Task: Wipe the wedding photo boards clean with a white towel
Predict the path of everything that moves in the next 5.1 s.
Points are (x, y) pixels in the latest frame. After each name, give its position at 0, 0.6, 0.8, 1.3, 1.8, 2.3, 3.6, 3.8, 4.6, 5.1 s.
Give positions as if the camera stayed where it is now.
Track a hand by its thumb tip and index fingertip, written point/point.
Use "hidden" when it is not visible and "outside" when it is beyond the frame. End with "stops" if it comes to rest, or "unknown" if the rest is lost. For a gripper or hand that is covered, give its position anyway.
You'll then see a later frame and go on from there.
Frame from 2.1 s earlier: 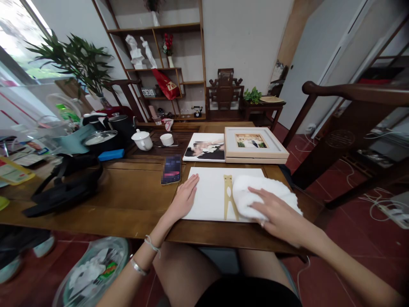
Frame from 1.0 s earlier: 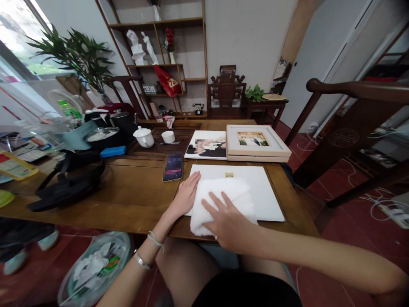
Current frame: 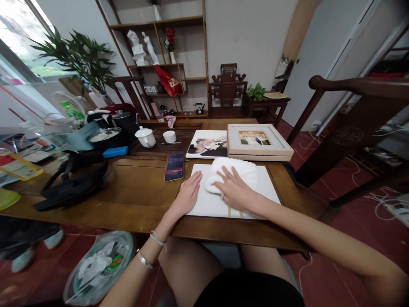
white towel: (231, 177) (226, 176) (214, 168) (248, 172) (245, 172) (218, 163) (273, 211) (267, 197) (253, 177) (258, 191)
right hand: (224, 196)/(214, 186) (218, 187)/(209, 183) (204, 171)/(199, 172) (245, 178)/(234, 175) (230, 176)/(224, 173) (204, 166)/(201, 165) (277, 235)/(251, 225) (264, 213)/(247, 203) (250, 196)/(239, 189) (263, 213)/(247, 206)

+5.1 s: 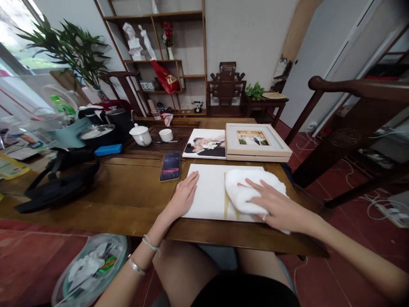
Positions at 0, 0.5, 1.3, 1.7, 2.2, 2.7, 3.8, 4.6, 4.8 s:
white towel: (256, 193) (260, 194) (267, 200) (262, 181) (273, 217) (236, 181) (226, 177) (234, 179) (233, 202)
right hand: (261, 215)/(245, 208) (265, 218)/(246, 210) (269, 221)/(251, 217) (255, 198)/(247, 192) (271, 234)/(250, 226) (226, 204)/(216, 196) (218, 193)/(208, 185) (228, 191)/(218, 188) (226, 230)/(216, 220)

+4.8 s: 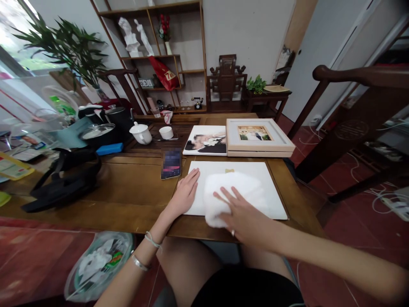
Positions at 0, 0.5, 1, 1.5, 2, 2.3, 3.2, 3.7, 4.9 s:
white towel: (234, 199) (230, 178) (226, 180) (215, 164) (203, 162) (250, 171) (263, 173) (267, 196) (252, 181)
right hand: (227, 227)/(218, 216) (218, 198)/(213, 190) (217, 197)/(208, 187) (207, 168)/(202, 167) (196, 166)/(191, 165) (242, 175)/(234, 171) (249, 172)/(243, 167) (271, 215)/(251, 209) (250, 200)/(232, 189)

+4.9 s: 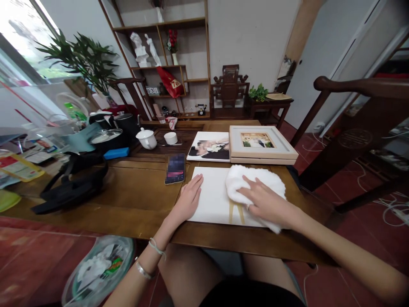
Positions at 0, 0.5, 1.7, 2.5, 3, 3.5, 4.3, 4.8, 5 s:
white towel: (256, 188) (243, 181) (226, 173) (229, 180) (232, 184) (249, 181) (265, 182) (267, 210) (263, 194)
right hand: (254, 208)/(236, 197) (239, 200)/(224, 190) (208, 187)/(208, 179) (217, 198)/(212, 190) (224, 199)/(217, 194) (242, 184)/(238, 181) (250, 188)/(243, 184) (257, 238)/(254, 234) (255, 214)/(249, 209)

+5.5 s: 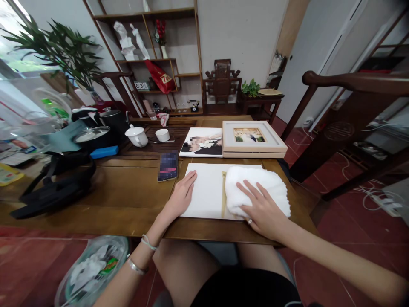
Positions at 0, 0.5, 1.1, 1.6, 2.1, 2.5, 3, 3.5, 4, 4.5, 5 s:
white towel: (256, 193) (253, 179) (258, 189) (254, 179) (255, 175) (256, 208) (242, 179) (233, 176) (224, 192) (220, 203) (206, 167)
right hand: (246, 214)/(241, 209) (245, 199)/(237, 193) (248, 210)/(242, 204) (249, 199)/(241, 194) (244, 189)/(239, 185) (254, 228)/(238, 223) (235, 187)/(233, 185) (228, 190)/(219, 184) (221, 217)/(206, 208) (208, 227)/(199, 221) (198, 170)/(191, 170)

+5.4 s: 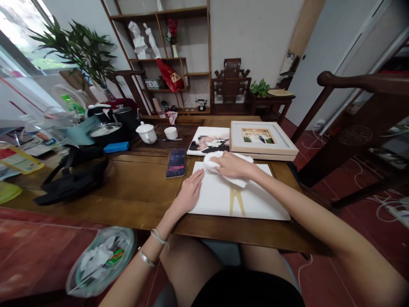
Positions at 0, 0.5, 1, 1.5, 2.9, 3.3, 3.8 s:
white towel: (229, 167) (240, 200) (233, 180) (231, 172) (275, 206) (264, 171) (273, 208)
right hand: (219, 168)/(214, 167) (234, 228)/(222, 219) (224, 201)/(214, 192) (224, 182)/(213, 176) (270, 228)/(257, 224) (257, 186)/(249, 180) (271, 224)/(254, 216)

